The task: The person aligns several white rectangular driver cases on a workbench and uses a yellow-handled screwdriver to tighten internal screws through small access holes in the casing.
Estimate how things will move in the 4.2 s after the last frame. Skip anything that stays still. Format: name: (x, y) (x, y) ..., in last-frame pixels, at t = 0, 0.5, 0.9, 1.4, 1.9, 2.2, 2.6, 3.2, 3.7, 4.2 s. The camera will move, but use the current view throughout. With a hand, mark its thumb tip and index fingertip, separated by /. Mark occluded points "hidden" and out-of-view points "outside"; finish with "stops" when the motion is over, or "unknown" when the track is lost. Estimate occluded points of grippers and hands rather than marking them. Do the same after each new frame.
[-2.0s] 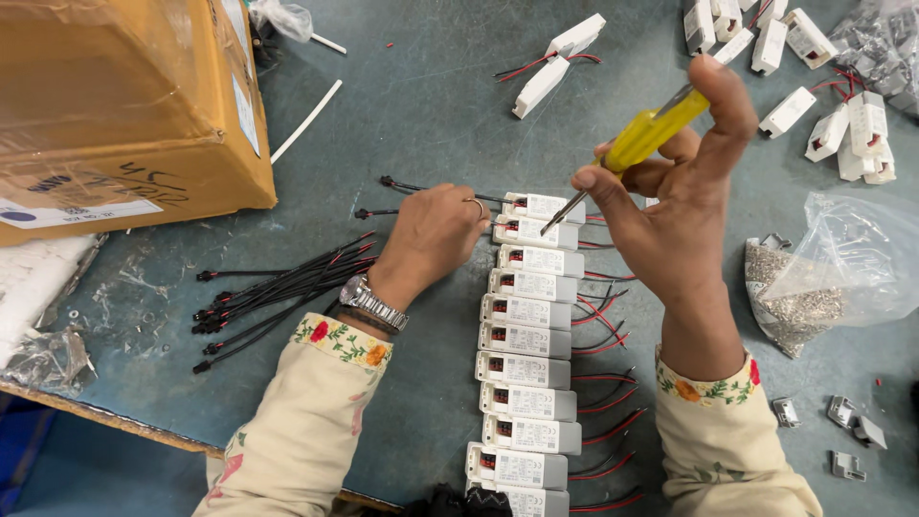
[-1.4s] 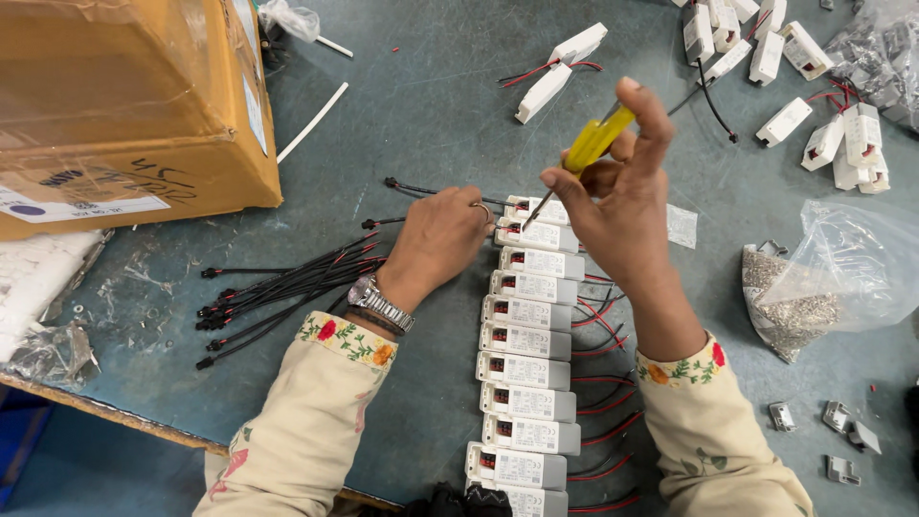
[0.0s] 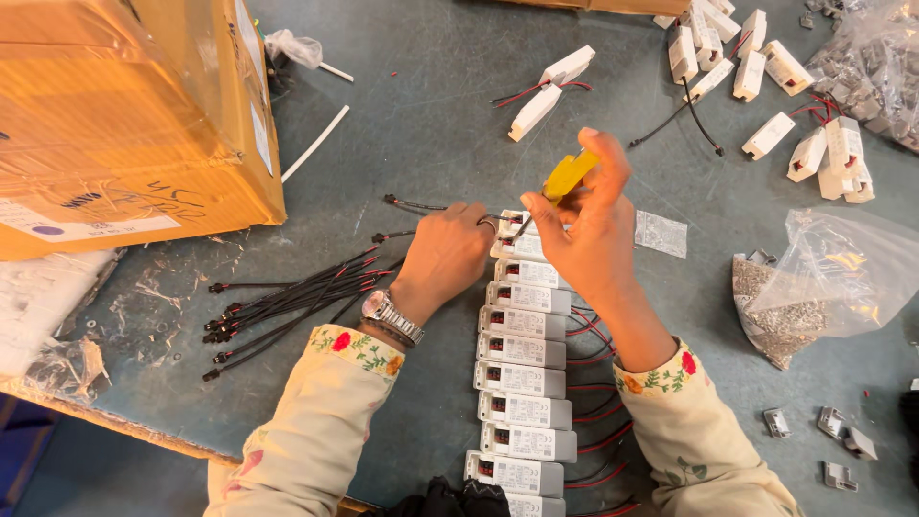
yellow-handled screwdriver: (560, 184) (583, 175) (570, 181) (565, 185) (569, 189) (564, 192) (568, 179) stops
black connector cable: (435, 236) (429, 237) (430, 237) (419, 224) stops
black connector cable: hidden hidden hidden hidden hidden (304, 266) (409, 259) (431, 260) stops
left hand: (483, 238)/(482, 240) (488, 243)/(477, 244) (481, 244)/(482, 245) (375, 203)/(375, 196) (360, 273)/(352, 260) (369, 237)/(366, 233) (481, 246)/(477, 238) (481, 257)/(477, 259) (472, 264)/(471, 267) (482, 271)/(477, 273)
right hand: (532, 194)/(593, 134) (547, 189)/(620, 126) (539, 194)/(605, 129) (537, 194)/(599, 138) (540, 197)/(608, 132) (536, 198)/(593, 134) (539, 192)/(604, 127) stops

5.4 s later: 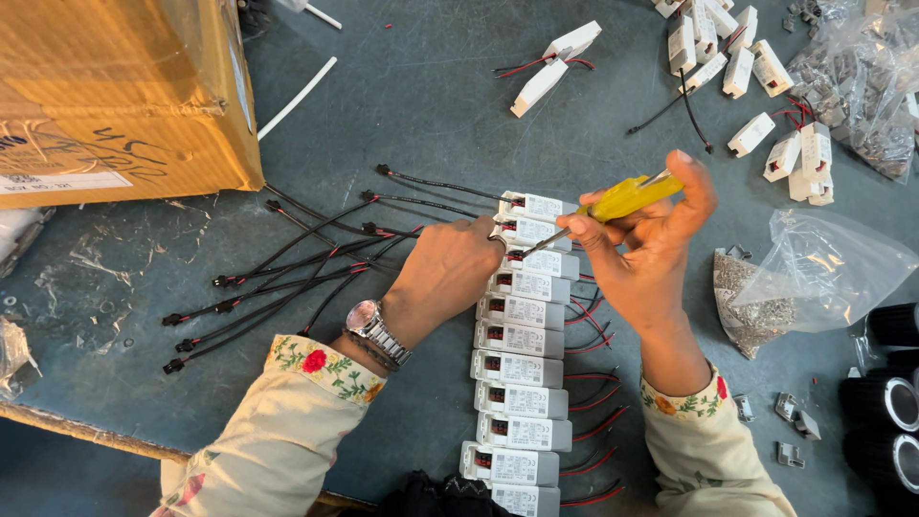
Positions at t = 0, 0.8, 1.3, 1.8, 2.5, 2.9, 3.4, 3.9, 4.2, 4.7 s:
yellow-handled screwdriver: (606, 208) (604, 214) (605, 219) (603, 216) (605, 209) (617, 212) (619, 213) (618, 205) (626, 201) (628, 199)
black connector cable: hidden hidden hidden hidden hidden (318, 265) (335, 259) (423, 200) (429, 274) (423, 266)
left hand: (482, 259)/(479, 262) (486, 259)/(486, 257) (491, 260)/(485, 260) (485, 261)/(478, 262) (387, 196)/(383, 184) (395, 256)/(395, 246) (422, 255)/(407, 251) (477, 198)/(472, 190) (496, 283)/(496, 273) (494, 278)/(496, 267)
right hand: (576, 220)/(668, 166) (568, 224)/(663, 176) (564, 230)/(652, 181) (564, 228)/(655, 174) (570, 226)/(656, 164) (584, 219)/(676, 166) (582, 224)/(678, 161) (581, 218)/(679, 156) (589, 210)/(687, 156) (588, 209)/(691, 156)

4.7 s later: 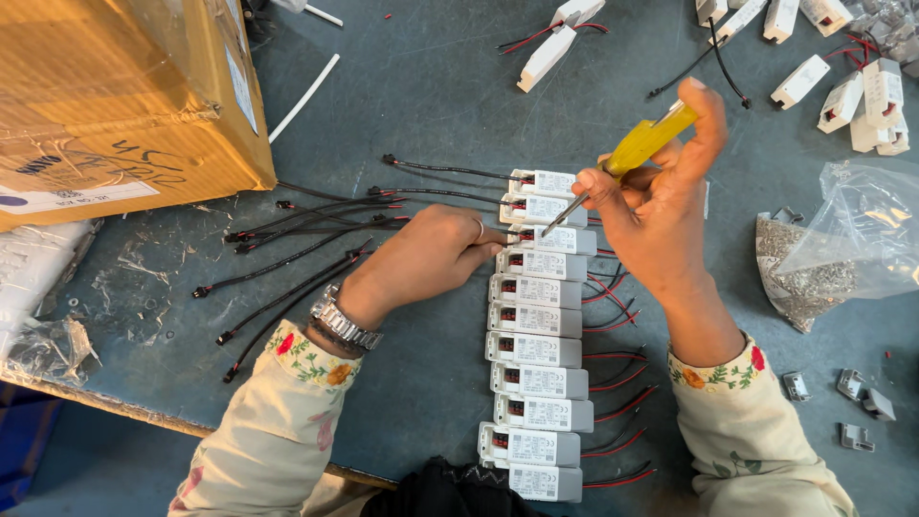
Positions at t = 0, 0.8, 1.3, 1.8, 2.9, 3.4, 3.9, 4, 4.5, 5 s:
yellow-handled screwdriver: (625, 158) (627, 166) (617, 181) (606, 197) (596, 218) (592, 223) (588, 227) (595, 220) (616, 222) (609, 216)
black connector cable: (428, 246) (428, 250) (433, 250) (433, 251) (429, 251) (434, 243) (438, 244) (437, 242) (444, 263) (449, 241)
left hand: (498, 252)/(501, 242) (492, 256)/(486, 255) (497, 258)/(484, 259) (496, 260)/(481, 262) (497, 257)/(485, 258) (501, 255)/(490, 257) (506, 261)/(493, 260) (506, 263)/(492, 261) (479, 246)/(472, 238) (355, 281)/(343, 269)
right hand: (587, 173)/(687, 103) (593, 184)/(690, 115) (579, 199)/(678, 133) (568, 223)/(662, 150) (558, 235)/(647, 186) (555, 240)/(640, 189) (554, 242)/(637, 187) (564, 238)/(651, 182) (581, 238)/(667, 181) (583, 224)/(662, 161)

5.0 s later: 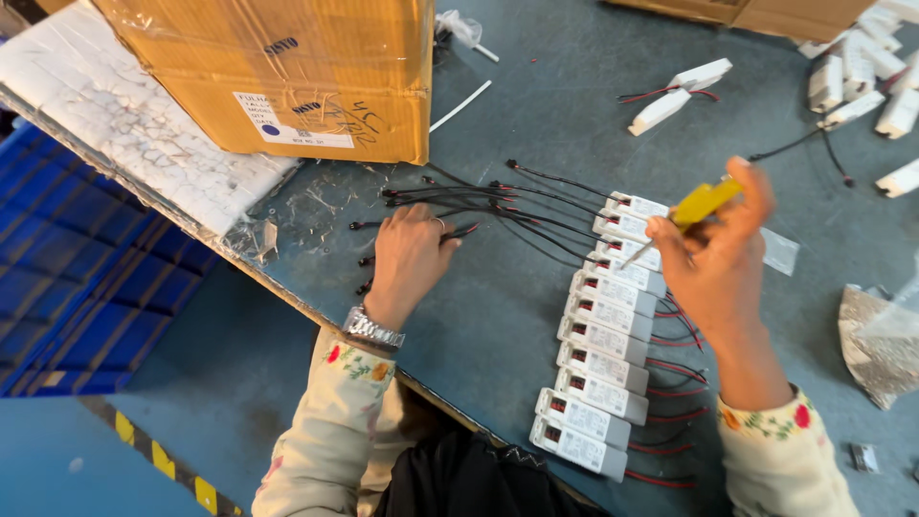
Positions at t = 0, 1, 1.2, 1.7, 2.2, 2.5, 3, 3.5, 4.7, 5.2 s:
yellow-handled screwdriver: (685, 214) (765, 223) (762, 221) (733, 228) (739, 232) (730, 232) (700, 230) (676, 231) (664, 239) (682, 244)
black connector cable: (419, 246) (520, 251) (521, 250) (517, 241) (515, 242) (518, 246) (516, 247) (515, 248) (520, 250) (528, 251)
left hand: (456, 241)/(449, 230) (571, 273)/(573, 262) (571, 258)/(572, 254) (569, 264)/(568, 262) (571, 262)/(571, 261) (569, 263)/(565, 264) (570, 266)/(557, 267) (566, 266)/(552, 269) (573, 270)/(561, 271) (568, 280)/(555, 276)
right hand: (660, 221)/(738, 170) (723, 226)/(870, 197) (721, 223)/(874, 195) (699, 237)/(829, 199) (700, 241)/(841, 206) (694, 241)/(830, 204) (664, 241)/(777, 199) (642, 242)/(740, 200) (632, 251)/(723, 210) (652, 254)/(740, 215)

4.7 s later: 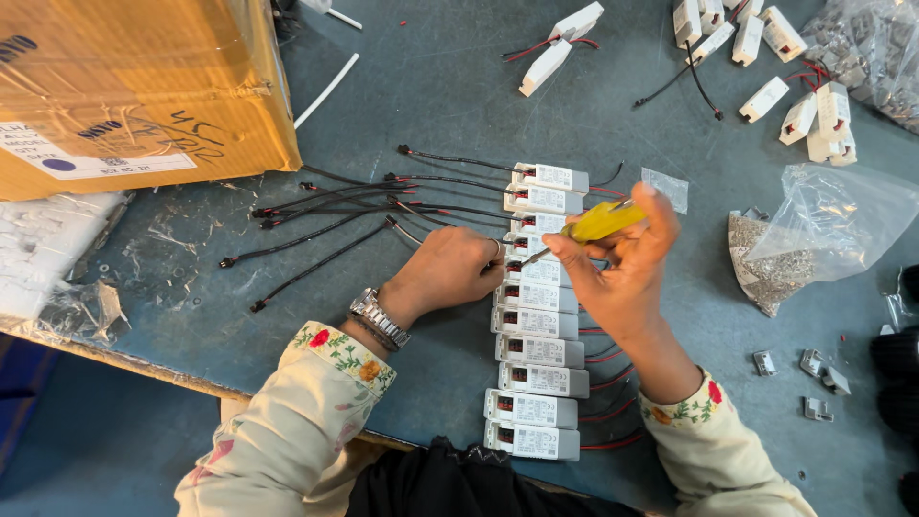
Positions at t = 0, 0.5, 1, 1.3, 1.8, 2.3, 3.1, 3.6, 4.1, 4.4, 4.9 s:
yellow-handled screwdriver: (586, 227) (604, 229) (563, 244) (654, 240) (721, 386) (738, 453) (685, 476) (733, 458) (708, 453) (702, 439) (675, 424)
black connector cable: (439, 253) (448, 253) (427, 253) (415, 242) (395, 243) stops
black connector cable: hidden hidden (315, 257) (295, 239) (406, 257) (575, 445) (557, 434) (552, 425) (560, 418) (556, 417) (541, 416)
white rectangular driver case: (537, 270) (537, 270) (537, 270) (519, 268) stops
left hand: (499, 267)/(487, 269) (496, 279)/(481, 276) (364, 222)/(355, 220) (348, 220)/(342, 216) (443, 274)/(436, 260) (643, 463)/(641, 436) (609, 457)/(602, 445) (603, 451)/(602, 434) (635, 467)/(632, 450) (635, 471)/(630, 455) (620, 456)/(616, 444)
right hand: (556, 242)/(638, 190) (576, 242)/(655, 193) (538, 252)/(598, 207) (625, 257)/(713, 185) (679, 380)/(684, 363) (660, 447)/(679, 411) (645, 468)/(647, 460) (676, 444)/(683, 426) (649, 448)/(651, 428) (654, 446)/(650, 431) (623, 431)/(630, 418)

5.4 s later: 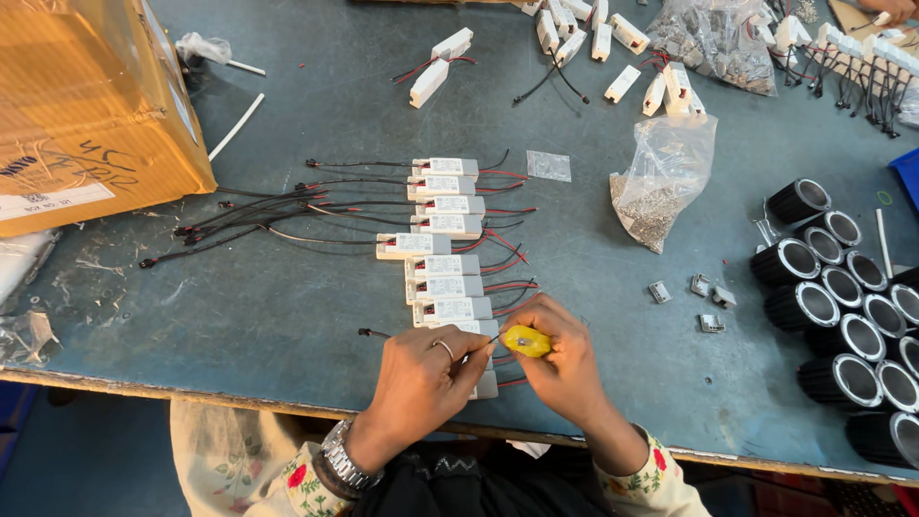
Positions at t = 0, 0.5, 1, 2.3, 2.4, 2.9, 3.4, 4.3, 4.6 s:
yellow-handled screwdriver: (527, 340) (585, 310) (553, 322) (511, 179) (480, 190) (458, 203) stops
black connector cable: (434, 342) (458, 330) (439, 337) (329, 251) (323, 255) (341, 263) (345, 270) stops
left hand: (487, 349)/(481, 348) (480, 330)/(483, 322) (490, 338)/(488, 330) (383, 237)/(382, 233) (380, 238)/(378, 237) (394, 261)/(390, 260) (396, 262)/(392, 264) (397, 265)/(392, 268) (401, 268)/(391, 273)
right hand: (518, 340)/(515, 328) (542, 303)/(538, 293) (508, 331)/(511, 296) (511, 188)/(567, 126) (482, 197)/(521, 134) (456, 223)/(477, 155) (451, 221)/(472, 155) (453, 225)/(474, 157) (452, 224)/(479, 158)

